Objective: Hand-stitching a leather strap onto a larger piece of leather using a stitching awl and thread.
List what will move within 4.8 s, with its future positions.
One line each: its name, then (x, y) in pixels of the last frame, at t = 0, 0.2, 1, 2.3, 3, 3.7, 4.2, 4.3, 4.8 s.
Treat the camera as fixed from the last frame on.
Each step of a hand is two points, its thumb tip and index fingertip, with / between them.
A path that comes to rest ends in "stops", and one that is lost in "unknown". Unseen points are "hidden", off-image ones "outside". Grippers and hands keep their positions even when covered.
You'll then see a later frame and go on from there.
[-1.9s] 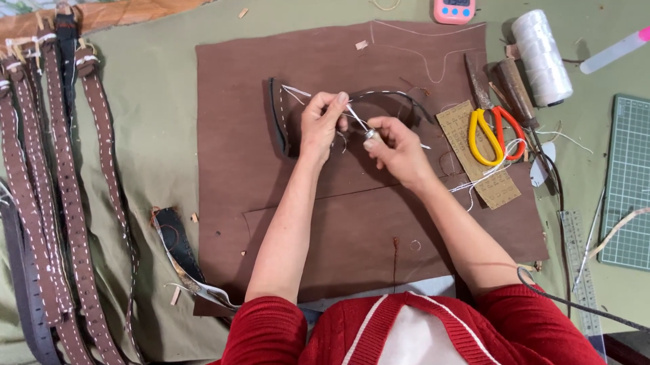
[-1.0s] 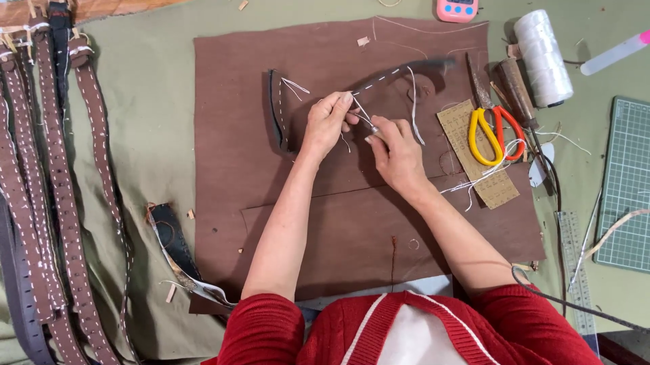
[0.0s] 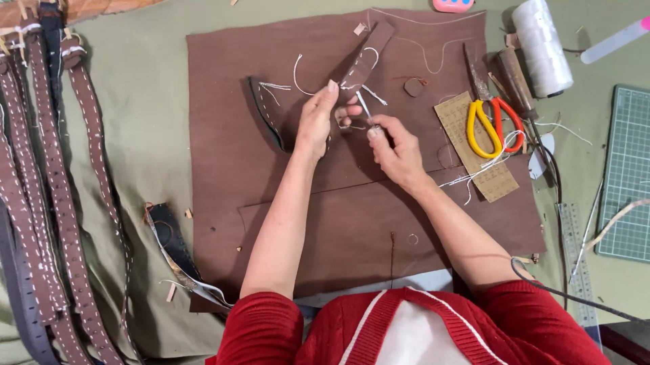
brown leather strap with white stitching: (321, 124) (325, 126) (330, 134) (348, 141) (352, 145) (350, 145) (347, 136) (347, 145) (348, 142)
wooden-handled stitching awl: (374, 128) (372, 128) (396, 124) (403, 122) (409, 121) (405, 126) (429, 112) (419, 120) (414, 122)
length of white stitching thread: (372, 95) (370, 96) (373, 101) (376, 113) (380, 119) (382, 112) (370, 107) (380, 108) (388, 112)
left hand: (333, 83)/(346, 89) (338, 86)/(355, 93) (356, 92)/(367, 98) (381, 120)/(378, 87) (386, 135)/(384, 94) (386, 132)/(374, 86) (381, 127)/(364, 68) (380, 134)/(377, 75) (382, 137)/(384, 77)
right hand: (375, 131)/(370, 121) (370, 132)/(368, 123) (378, 127)/(392, 111) (390, 123)/(397, 116) (398, 121)/(400, 115) (392, 120)/(397, 121) (411, 119)/(418, 112) (399, 115)/(408, 118) (404, 121)/(408, 119)

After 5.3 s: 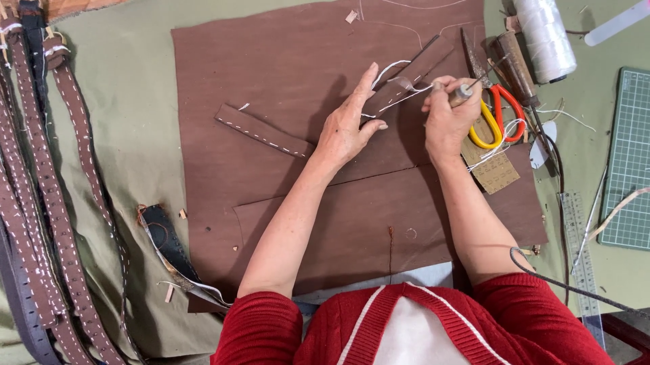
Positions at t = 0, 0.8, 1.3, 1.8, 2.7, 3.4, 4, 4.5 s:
wooden-handled stitching awl: (462, 93) (401, 116) (416, 103) (427, 87) (389, 137) (459, 86) (387, 125) (421, 101)
length of white stitching thread: (416, 90) (385, 109) (391, 98) (389, 95) (363, 125) (400, 110) (370, 112) (384, 102)
left hand: (380, 129)/(374, 66) (372, 127)/(373, 65) (376, 120)/(357, 62) (364, 107)/(356, 67) (363, 92)/(365, 109) (371, 103)/(377, 116) (365, 92)/(371, 97) (365, 89)/(376, 104)
right hand: (438, 84)/(449, 90) (394, 112)/(391, 104) (408, 98)/(409, 93) (411, 83)/(422, 87) (367, 126)/(375, 129) (440, 71)/(447, 73) (382, 118)/(376, 108) (401, 100)/(407, 99)

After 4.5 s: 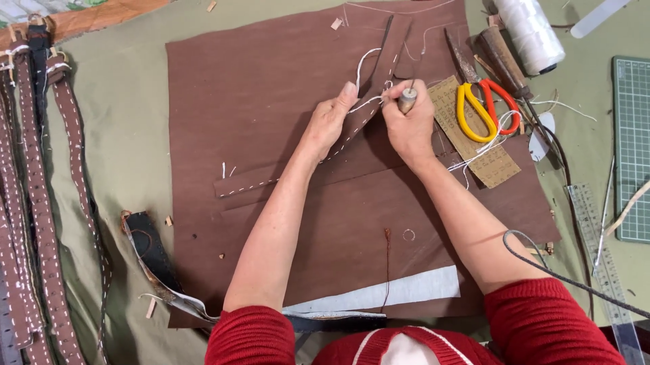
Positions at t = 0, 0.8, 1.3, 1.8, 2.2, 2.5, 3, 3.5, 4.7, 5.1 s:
wooden-handled stitching awl: (407, 97) (410, 93) (403, 97) (353, 151) (340, 164) (339, 165) (405, 104) (406, 96) (402, 100) (413, 101)
length of white stitching thread: (371, 100) (368, 101) (365, 100) (370, 112) (371, 115) (371, 115) (360, 102) (376, 110) (372, 110) (370, 98)
left hand: (349, 84)/(363, 103) (373, 122)/(369, 103) (362, 105)/(367, 105) (358, 95)/(360, 101) (356, 97)/(359, 101) (357, 95)/(359, 98) (352, 87)/(356, 88) (357, 92)/(359, 89) (353, 91)/(357, 89) (358, 94)/(361, 94)
right hand: (388, 98)/(393, 95) (382, 98)/(389, 89) (374, 102)/(382, 93) (341, 148)/(340, 141) (334, 161)/(331, 157) (333, 161)/(331, 158) (387, 98)/(396, 83) (379, 90)/(385, 96) (372, 98)/(377, 100) (385, 87)/(395, 107)

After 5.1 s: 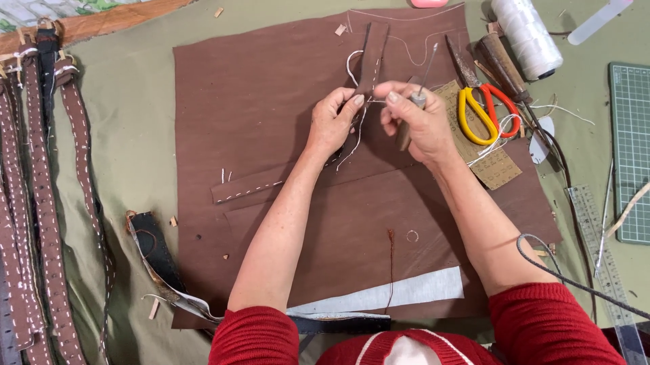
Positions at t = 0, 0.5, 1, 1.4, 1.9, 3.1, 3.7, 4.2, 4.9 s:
wooden-handled stitching awl: (415, 103) (423, 98) (437, 94) (385, 124) (414, 114) stops
scissors with yellow and orange handles: (477, 90) (477, 90) (477, 90) (477, 90) (471, 86) (390, 160) (392, 158) (398, 152) (400, 150)
length of white stitching thread: (374, 101) (381, 112) (390, 106) (362, 103) (351, 89) (358, 92) (365, 97) (374, 97) (368, 95)
loose bundle of white threads: (487, 150) (487, 150) (487, 150) (487, 150) (487, 150) (423, 154) (428, 160) (431, 207) (433, 208)
left hand: (361, 98)/(364, 98) (364, 103)/(366, 104) (375, 114)/(385, 92) (356, 103)/(360, 104) (338, 86)/(341, 86) (340, 84)/(343, 82) (352, 86)/(355, 82) (360, 93)/(362, 90) (363, 95)/(366, 95)
right hand: (388, 91)/(397, 110) (395, 88)/(407, 114) (408, 80)/(416, 96) (356, 120)/(374, 104) (473, 104)/(474, 90) (405, 170)/(382, 160) (418, 147)/(376, 163) (429, 136)/(390, 159) (429, 135)/(398, 157)

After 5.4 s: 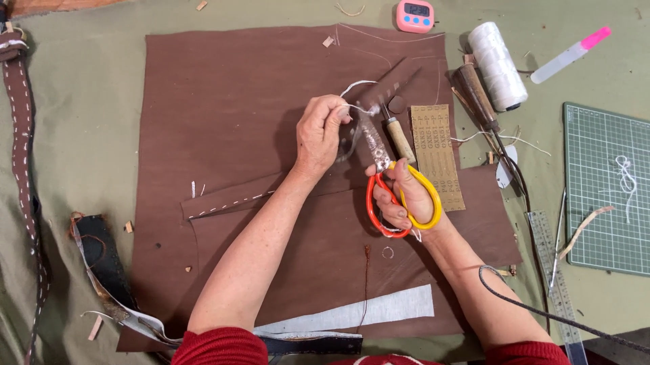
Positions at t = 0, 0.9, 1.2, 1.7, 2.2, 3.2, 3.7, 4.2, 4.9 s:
brown leather strap with white stitching: (329, 160) (346, 162) (346, 162) (324, 148) (334, 151) (350, 149) (337, 109) (351, 96) (351, 105)
wooden-handled stitching awl: (396, 133) (396, 133) (396, 133) (396, 133) (400, 127) (420, 126) (429, 122) (432, 122) (429, 128)
scissors with yellow and orange handles: (386, 167) (348, 157) (388, 181) (467, 128) (478, 140) stops
length of white stitching thread: (355, 108) (538, 189) stops
loose bundle of white threads: (412, 229) (386, 173) (382, 221) (424, 173) (504, 191) stops
left hand: (345, 105)/(347, 109) (515, 166)/(512, 174) (451, 135)/(453, 129) (351, 136)/(344, 124) (344, 118)/(342, 100) (385, 151)/(384, 119) (318, 118)/(334, 93) (227, 76)/(217, 65) (229, 72)/(228, 63)
right hand: (404, 158)/(368, 173) (377, 177)/(355, 192) (379, 171)/(360, 186) (453, 144)/(471, 118) (397, 127)/(402, 110) (394, 112)/(406, 106) (408, 104)/(421, 101) (413, 106)/(433, 106) (412, 112)/(432, 109)

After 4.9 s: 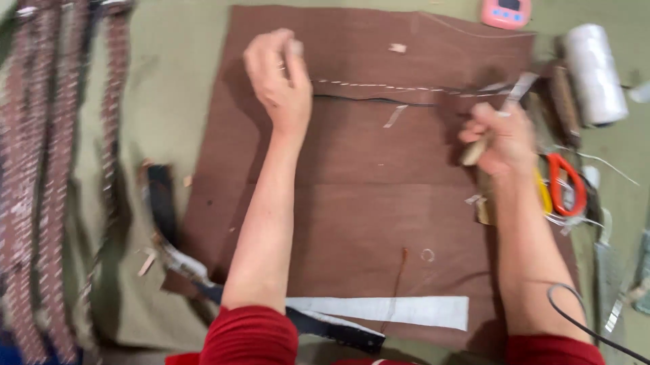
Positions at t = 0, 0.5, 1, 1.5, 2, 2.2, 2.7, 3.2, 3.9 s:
brown leather strap with white stitching: (406, 94) (389, 94) (376, 113) (376, 117) (372, 116) (371, 115) (360, 126) (370, 122) (359, 135)
wooden-handled stitching awl: (487, 132) (469, 133) (473, 130) (467, 131) (464, 133) (467, 131) (471, 129) (469, 131) (458, 136)
left hand: (288, 44)/(288, 35) (426, 132)/(429, 83) (384, 134)/(380, 112) (405, 135)/(406, 107) (397, 82)/(398, 73) (391, 74)/(393, 63) (306, 33)/(304, 15) (408, 127)/(411, 111) (434, 125)/(431, 88)
right hand: (471, 112)/(495, 112) (444, 124)/(457, 115) (457, 109)/(468, 105) (450, 113)/(460, 108) (444, 118)/(461, 117) (449, 114)/(466, 112) (452, 110)/(471, 114) (455, 106)/(462, 106) (439, 115)/(443, 111)

